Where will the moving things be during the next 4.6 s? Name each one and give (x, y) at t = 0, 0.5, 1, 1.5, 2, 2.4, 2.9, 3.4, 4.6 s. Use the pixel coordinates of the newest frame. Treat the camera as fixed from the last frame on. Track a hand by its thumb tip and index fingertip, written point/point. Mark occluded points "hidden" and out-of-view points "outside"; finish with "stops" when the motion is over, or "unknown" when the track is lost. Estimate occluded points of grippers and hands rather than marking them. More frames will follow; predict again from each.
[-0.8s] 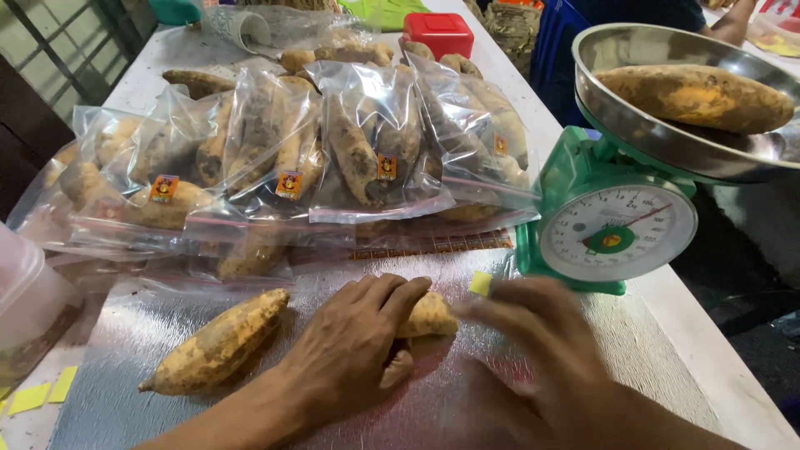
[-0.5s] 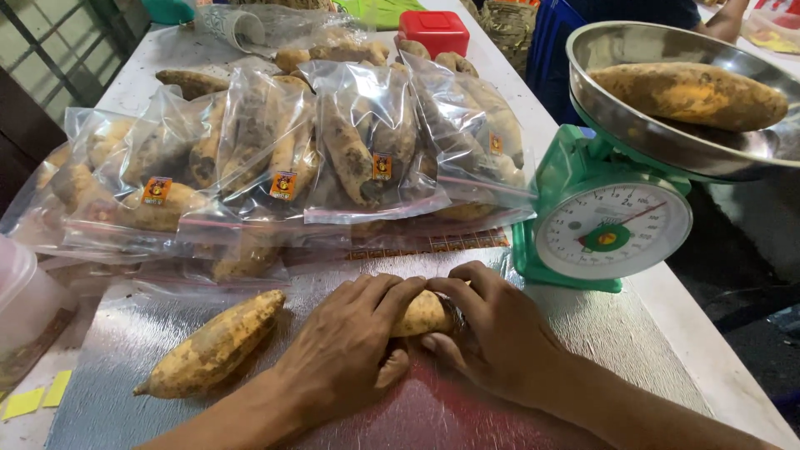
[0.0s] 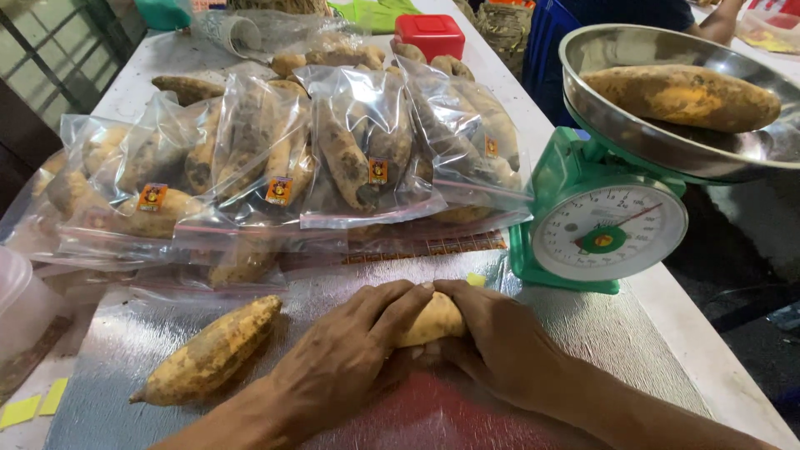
small yellow sweet potato: (429, 320) (434, 307) (432, 323) (428, 310) (430, 305) (431, 316) (431, 345) (440, 354) (435, 328)
left hand: (410, 354)/(426, 291) (415, 338)/(407, 279) (414, 336)/(369, 339) (417, 338)/(361, 333) (412, 339)/(380, 312) (413, 340)/(413, 287) (424, 379)/(427, 305) (425, 371)/(445, 336) (426, 357)/(429, 299)
right hand: (425, 355)/(429, 291) (445, 317)/(467, 322) (436, 346)/(437, 304) (439, 328)/(432, 279) (438, 332)/(449, 289) (431, 342)/(437, 291) (435, 373)/(438, 309) (418, 391)/(437, 329) (436, 352)/(437, 303)

